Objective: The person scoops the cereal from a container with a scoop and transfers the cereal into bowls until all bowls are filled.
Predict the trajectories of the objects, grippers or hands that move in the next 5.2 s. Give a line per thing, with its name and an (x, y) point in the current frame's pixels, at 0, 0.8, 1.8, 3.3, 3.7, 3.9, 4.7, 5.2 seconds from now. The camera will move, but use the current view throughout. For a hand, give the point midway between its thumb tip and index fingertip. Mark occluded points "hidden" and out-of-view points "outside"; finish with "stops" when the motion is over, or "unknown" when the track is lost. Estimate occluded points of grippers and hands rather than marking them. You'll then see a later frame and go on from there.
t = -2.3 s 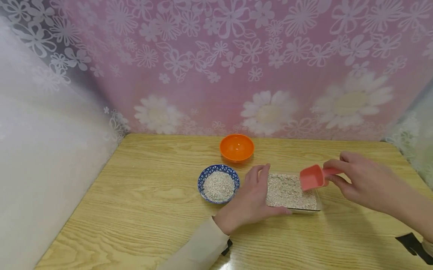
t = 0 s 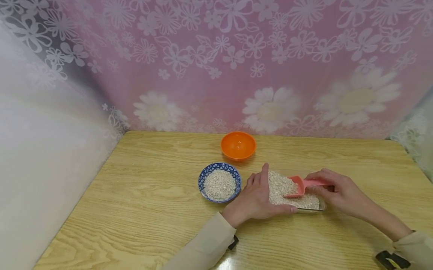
pink plastic scoop: (300, 185) (306, 185) (312, 175) (285, 165) (271, 165) (262, 167) (242, 170) (233, 170)
left hand: (285, 183) (285, 183) (285, 183) (231, 171) (224, 178) stops
right hand: (310, 186) (320, 184) (329, 175) (302, 167) (288, 166) (279, 167) (255, 170) (245, 170)

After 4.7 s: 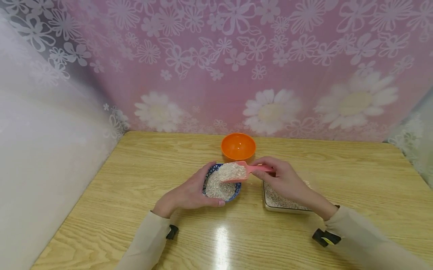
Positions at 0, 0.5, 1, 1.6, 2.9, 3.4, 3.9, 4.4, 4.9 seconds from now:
pink plastic scoop: (243, 170) (234, 170) (232, 168) (231, 167) (244, 166) (278, 170) (293, 189) (306, 189) (306, 190)
right hand: (255, 171) (246, 170) (242, 166) (242, 165) (257, 167) (294, 172) (311, 186) (323, 187) (323, 188)

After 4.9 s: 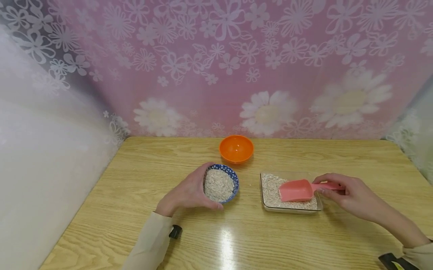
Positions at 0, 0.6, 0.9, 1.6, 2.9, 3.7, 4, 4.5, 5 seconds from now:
pink plastic scoop: (303, 190) (304, 190) (304, 190) (303, 191) (311, 186) (318, 186) (317, 187) stops
blue and white patterned bowl: (219, 184) (200, 163) (190, 155) (186, 152) stops
orange plastic bowl: (236, 149) (236, 149) (236, 149) (236, 149) (236, 149) (238, 148) (238, 149) (235, 159) (227, 181)
left hand: (223, 183) (205, 163) (195, 154) (190, 151) (242, 147) (241, 148) (242, 148) (238, 158) (229, 179)
right hand: (320, 187) (320, 187) (320, 188) (320, 188) (328, 183) (326, 181) (326, 182) (325, 183) (326, 186)

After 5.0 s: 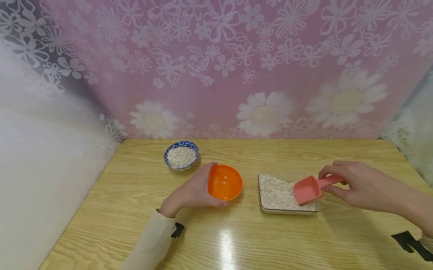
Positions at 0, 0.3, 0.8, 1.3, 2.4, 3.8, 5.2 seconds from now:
pink plastic scoop: (312, 188) (310, 189) (310, 189) (311, 189) (302, 185) (287, 189) (304, 175)
left hand: (227, 181) (223, 183) (259, 175) (282, 182) (281, 186) unknown
right hand: (324, 186) (323, 187) (323, 187) (323, 187) (314, 183) (299, 190) (319, 178)

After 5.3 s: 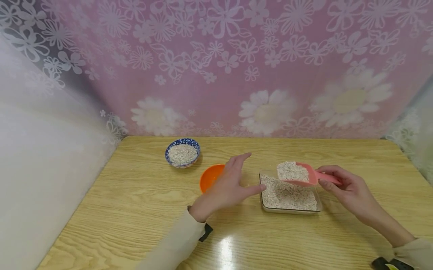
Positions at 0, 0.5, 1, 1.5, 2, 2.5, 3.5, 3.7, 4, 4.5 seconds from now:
pink plastic scoop: (306, 174) (301, 169) (287, 167) (273, 165) (257, 170) (247, 170) (239, 173) (236, 172) (236, 173) (242, 173)
left hand: (263, 168) (230, 171) (223, 180) stops
right hand: (322, 177) (316, 173) (302, 170) (289, 168) (272, 172) (260, 171) (249, 171) (246, 170) (246, 172) (254, 173)

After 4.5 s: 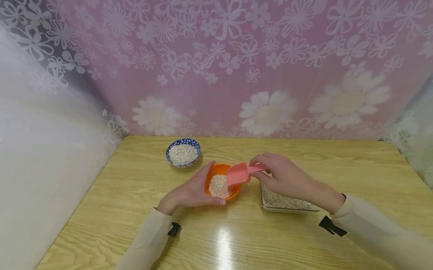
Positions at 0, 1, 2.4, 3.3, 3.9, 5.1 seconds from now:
pink plastic scoop: (242, 173) (295, 177) (316, 185) (315, 190) (299, 192) (288, 188)
left hand: (225, 179) (266, 182) (284, 187) unknown
right hand: (255, 172) (313, 179) (329, 181) (320, 182) (311, 189) (300, 191)

